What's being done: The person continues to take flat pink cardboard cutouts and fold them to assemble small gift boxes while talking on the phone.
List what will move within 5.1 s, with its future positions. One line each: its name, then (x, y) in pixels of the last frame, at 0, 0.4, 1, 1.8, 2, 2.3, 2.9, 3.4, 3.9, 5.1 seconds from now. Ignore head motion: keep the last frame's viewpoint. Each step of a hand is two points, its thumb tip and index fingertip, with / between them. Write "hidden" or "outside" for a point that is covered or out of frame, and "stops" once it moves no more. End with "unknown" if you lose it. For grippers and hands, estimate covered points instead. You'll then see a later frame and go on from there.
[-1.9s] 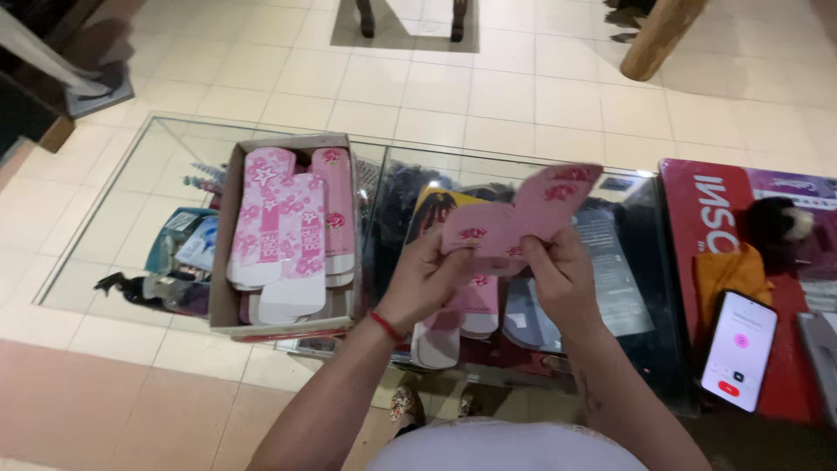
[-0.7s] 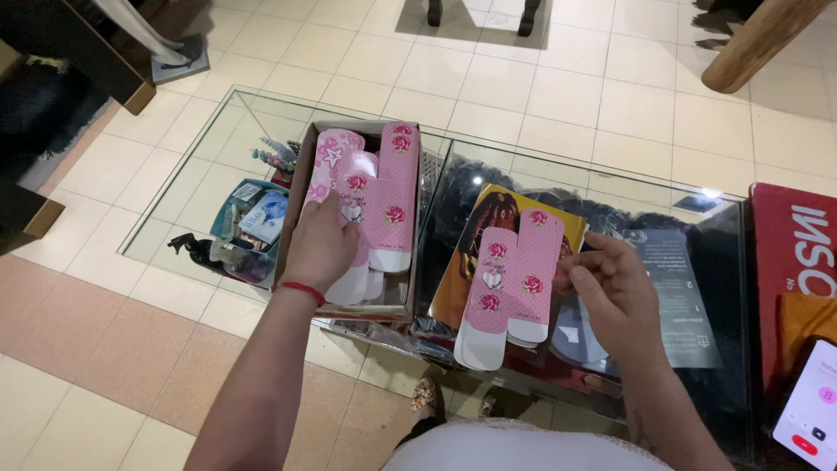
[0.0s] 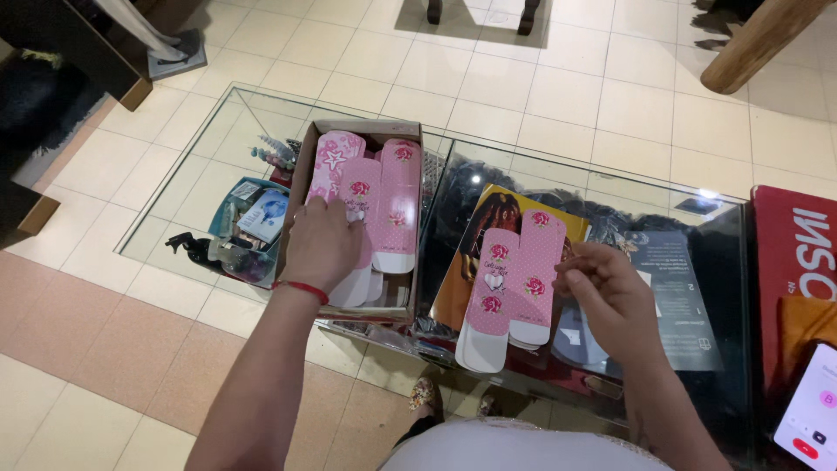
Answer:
stack of pink rose-print cardboard cutouts: (514, 281) (514, 281) (516, 283) (579, 242) (584, 251) (586, 237) (554, 237) (550, 251) (538, 265) (374, 210)
left hand: (359, 225)/(340, 217) (361, 227)/(340, 202) (490, 291)/(479, 267) (533, 255)/(547, 244) (525, 261)/(537, 247) (523, 257)/(537, 247) (523, 262)/(521, 242) (525, 282)/(517, 251) (502, 255)/(512, 251) (357, 196)/(348, 178)
right hand: (574, 277)/(576, 248) (578, 274)/(579, 254) (574, 281)/(571, 277) (583, 261)/(584, 243) (570, 269)/(572, 244) (581, 260)/(589, 232) (573, 252)/(580, 228) (563, 263)/(568, 245) (559, 265)/(563, 248) (581, 275)/(575, 253)

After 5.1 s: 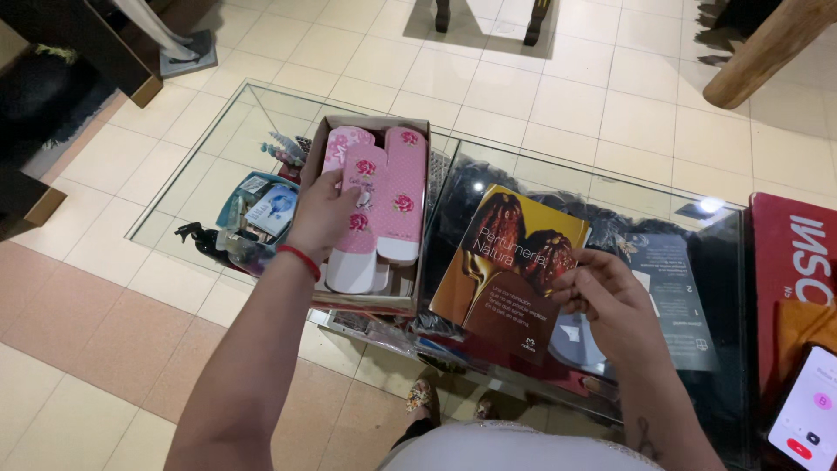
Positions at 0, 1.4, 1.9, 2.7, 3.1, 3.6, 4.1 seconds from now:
stack of pink rose-print cardboard cutouts: (381, 205) (536, 245) (530, 252) (545, 269) (454, 234) (363, 200) (363, 181)
left hand: (365, 191)/(356, 173) (507, 246)/(498, 221) (507, 252)/(499, 229) (492, 239)/(497, 222) (406, 228)/(406, 201) (330, 203)/(330, 185) (415, 235)/(377, 183)
right hand: (582, 274)/(576, 253) (579, 258)/(582, 242) (565, 260)/(573, 255) (559, 278)/(562, 247) (512, 245)/(494, 228) (524, 257)/(525, 225) (535, 270)/(534, 244)

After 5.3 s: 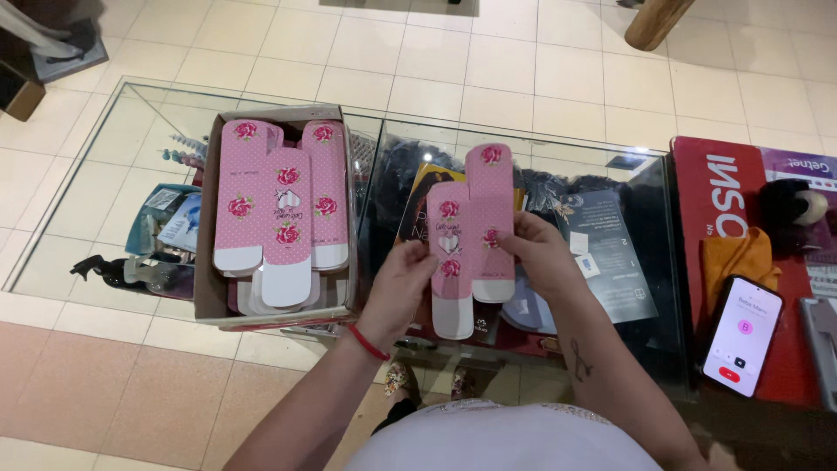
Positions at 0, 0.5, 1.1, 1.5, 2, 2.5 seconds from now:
pink rose-print cardboard cutout: (471, 239) (509, 214) (284, 208) (301, 208) (311, 200) (311, 200)
left hand: (441, 256)/(432, 241) (442, 252)/(453, 238) (256, 228)/(239, 196) (291, 220)/(257, 192) (316, 213)/(273, 178) (415, 268)/(394, 220)
right hand: (492, 236)/(493, 220) (524, 231)/(514, 209) (503, 245)/(505, 212) (499, 258)/(494, 231) (504, 273)/(497, 254) (550, 291)/(549, 270)

